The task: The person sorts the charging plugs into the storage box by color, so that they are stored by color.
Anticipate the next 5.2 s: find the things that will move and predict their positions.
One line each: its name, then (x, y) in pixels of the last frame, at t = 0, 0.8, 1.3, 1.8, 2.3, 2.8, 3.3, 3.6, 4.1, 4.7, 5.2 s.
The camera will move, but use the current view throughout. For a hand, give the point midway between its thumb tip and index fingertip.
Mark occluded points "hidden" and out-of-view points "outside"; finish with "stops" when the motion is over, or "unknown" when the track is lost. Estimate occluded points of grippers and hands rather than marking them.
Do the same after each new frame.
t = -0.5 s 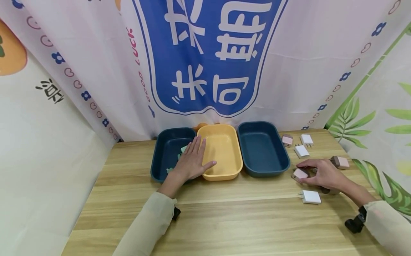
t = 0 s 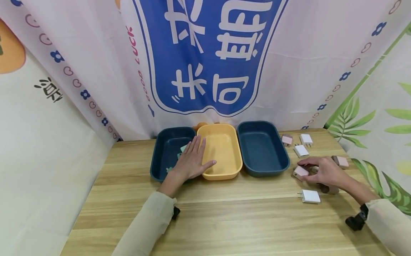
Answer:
pink and brown charging plug: (301, 172) (304, 155) (295, 149) (282, 148) (270, 146) (258, 144) (248, 143) (243, 142) (234, 142) (228, 142) (224, 143)
right hand: (293, 171) (296, 155) (287, 150) (277, 147) (263, 145) (251, 144) (241, 143) (235, 142) (225, 142) (220, 143) (216, 143)

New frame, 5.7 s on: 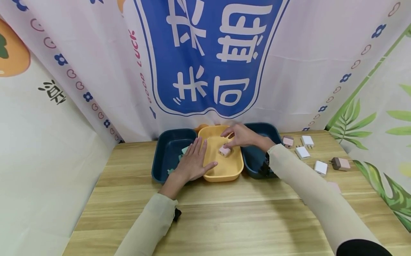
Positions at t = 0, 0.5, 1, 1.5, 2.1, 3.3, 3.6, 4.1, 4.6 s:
right hand: (217, 142) (223, 141) (233, 136) (248, 135) (265, 133) (280, 136) (280, 139) (280, 141) (280, 142)

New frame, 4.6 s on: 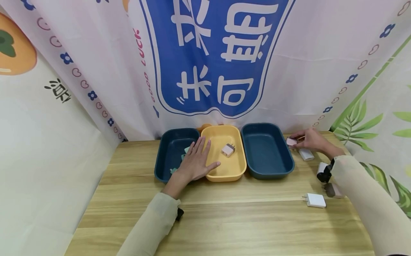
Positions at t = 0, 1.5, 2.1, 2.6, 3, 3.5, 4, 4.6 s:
pink and brown charging plug: (292, 142) (293, 135) (285, 132) (276, 132) (267, 132) (257, 135) (248, 138) (240, 143)
right hand: (284, 143) (286, 135) (280, 132) (269, 131) (261, 132) (251, 135) (242, 138) (233, 143)

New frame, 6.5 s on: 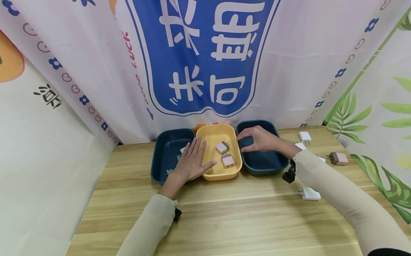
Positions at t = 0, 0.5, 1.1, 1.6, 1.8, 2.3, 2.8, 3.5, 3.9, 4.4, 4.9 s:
right hand: (233, 145) (244, 143) (261, 141) (276, 142) (283, 144) (295, 153) (305, 163) (318, 177) (320, 181) stops

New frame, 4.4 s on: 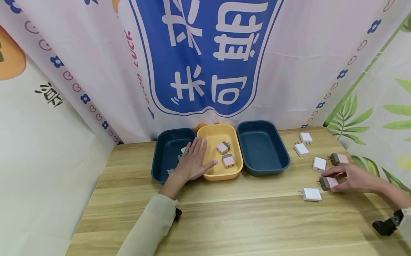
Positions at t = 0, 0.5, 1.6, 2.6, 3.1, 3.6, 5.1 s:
large pink and brown charging plug: (329, 183) (329, 183) (315, 166) (290, 159) (277, 159) (265, 157) (238, 160)
right hand: (320, 183) (319, 182) (307, 166) (281, 159) (268, 159) (256, 158) (230, 160)

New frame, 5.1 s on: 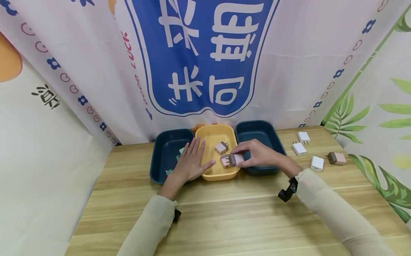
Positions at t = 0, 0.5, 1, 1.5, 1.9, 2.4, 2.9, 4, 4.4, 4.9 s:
large pink and brown charging plug: (236, 160) (232, 162) (230, 165) (227, 169) stops
right hand: (228, 160) (224, 162) (221, 164) (223, 163) (229, 161) (241, 159) (254, 155) (282, 152) (292, 152) (302, 152)

